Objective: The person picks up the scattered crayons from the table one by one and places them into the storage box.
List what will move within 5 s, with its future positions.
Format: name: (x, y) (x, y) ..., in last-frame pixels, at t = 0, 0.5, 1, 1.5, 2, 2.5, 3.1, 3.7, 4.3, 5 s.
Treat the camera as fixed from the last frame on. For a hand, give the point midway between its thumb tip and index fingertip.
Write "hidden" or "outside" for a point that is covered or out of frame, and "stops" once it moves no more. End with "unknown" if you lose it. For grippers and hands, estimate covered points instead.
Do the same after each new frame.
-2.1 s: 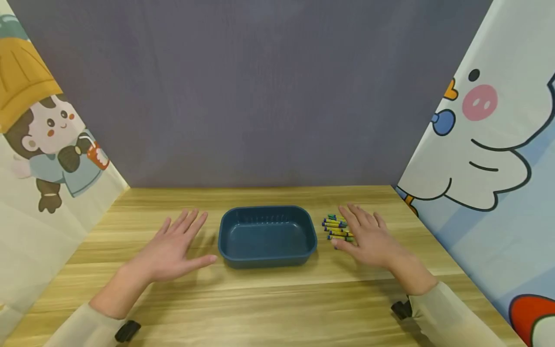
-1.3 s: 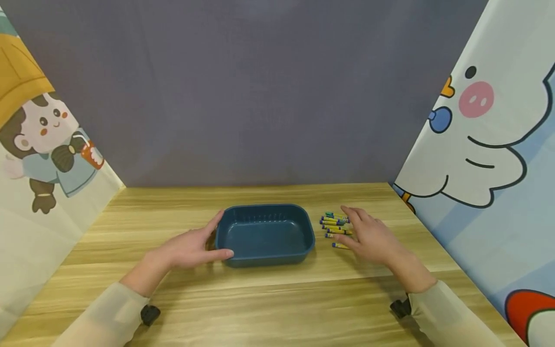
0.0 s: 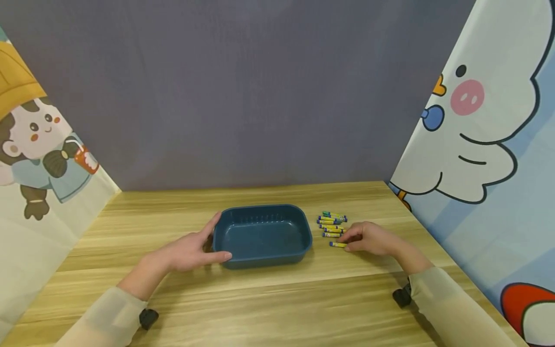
purple crayon with yellow wrapper: (342, 245) (324, 222) (274, 215) (245, 228) stops
right hand: (344, 248) (327, 225) (273, 217) (244, 230) (241, 235) (245, 231) (247, 222) (322, 226) (338, 241) (333, 226)

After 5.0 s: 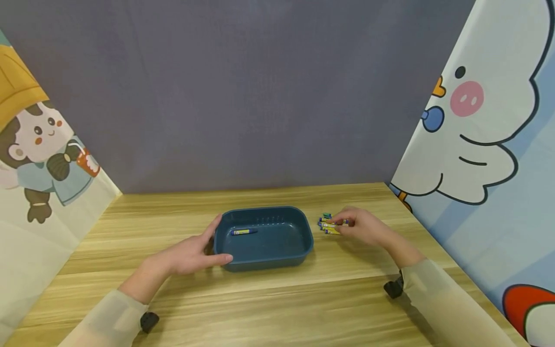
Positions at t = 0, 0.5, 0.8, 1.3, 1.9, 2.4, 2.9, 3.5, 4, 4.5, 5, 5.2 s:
light green crayon with yellow wrapper: (334, 226) (285, 219) (264, 225) (246, 231) (247, 237) stops
right hand: (335, 228) (288, 221) (264, 228) (247, 232) (248, 238) (247, 238) (245, 229) (319, 214) (343, 236) (342, 238) (341, 234) (337, 228)

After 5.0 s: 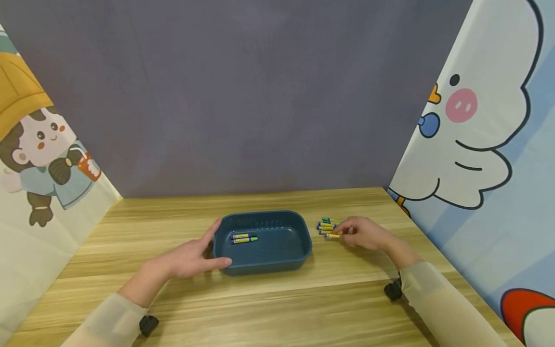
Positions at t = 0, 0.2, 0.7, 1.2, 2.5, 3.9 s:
golden yellow crayon: (336, 236) (333, 228) (302, 222) (265, 231) (244, 245) (245, 245)
right hand: (340, 237) (336, 231) (305, 224) (267, 233) (246, 247) (316, 225)

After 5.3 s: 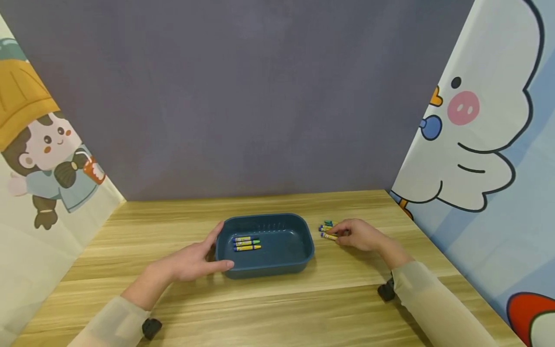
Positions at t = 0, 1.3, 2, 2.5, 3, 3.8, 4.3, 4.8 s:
lemon yellow crayon: (332, 237) (264, 232) (246, 250) stops
right hand: (334, 238) (266, 234) (248, 251) (247, 255) (246, 254) (293, 212) (338, 220) (341, 223)

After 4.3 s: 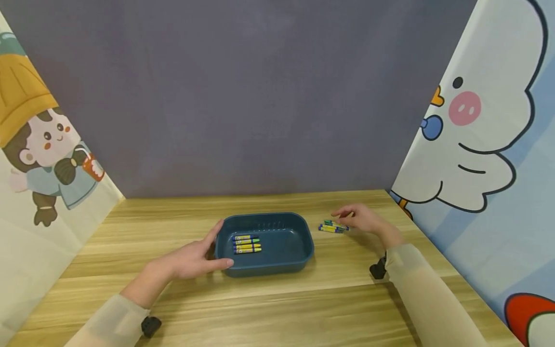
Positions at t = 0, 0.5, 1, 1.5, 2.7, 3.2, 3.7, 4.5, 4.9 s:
teal crayon with yellow wrapper: (333, 224) (333, 224) (341, 222) (341, 216) (273, 226) (247, 242) (246, 254) stops
right hand: (338, 219) (341, 222) (347, 221) (345, 217) (277, 229) (250, 245) (248, 257) (247, 252) (277, 223)

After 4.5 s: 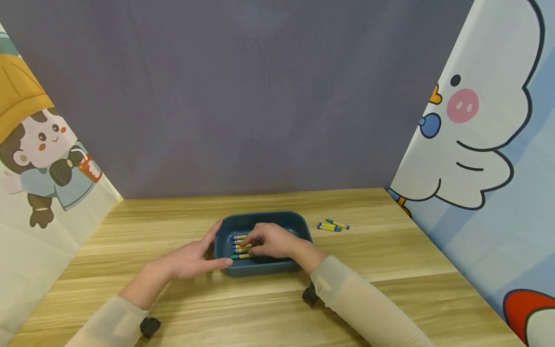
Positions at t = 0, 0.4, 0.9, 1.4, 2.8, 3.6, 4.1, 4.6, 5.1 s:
dark green crayon with yellow wrapper: (337, 224) (337, 224) (337, 224) (338, 224) (305, 211) (252, 241) (251, 251) (246, 255) (246, 255)
right hand: (246, 252) (276, 222) (331, 220) (342, 225) (310, 214) (257, 242) (254, 253) stops

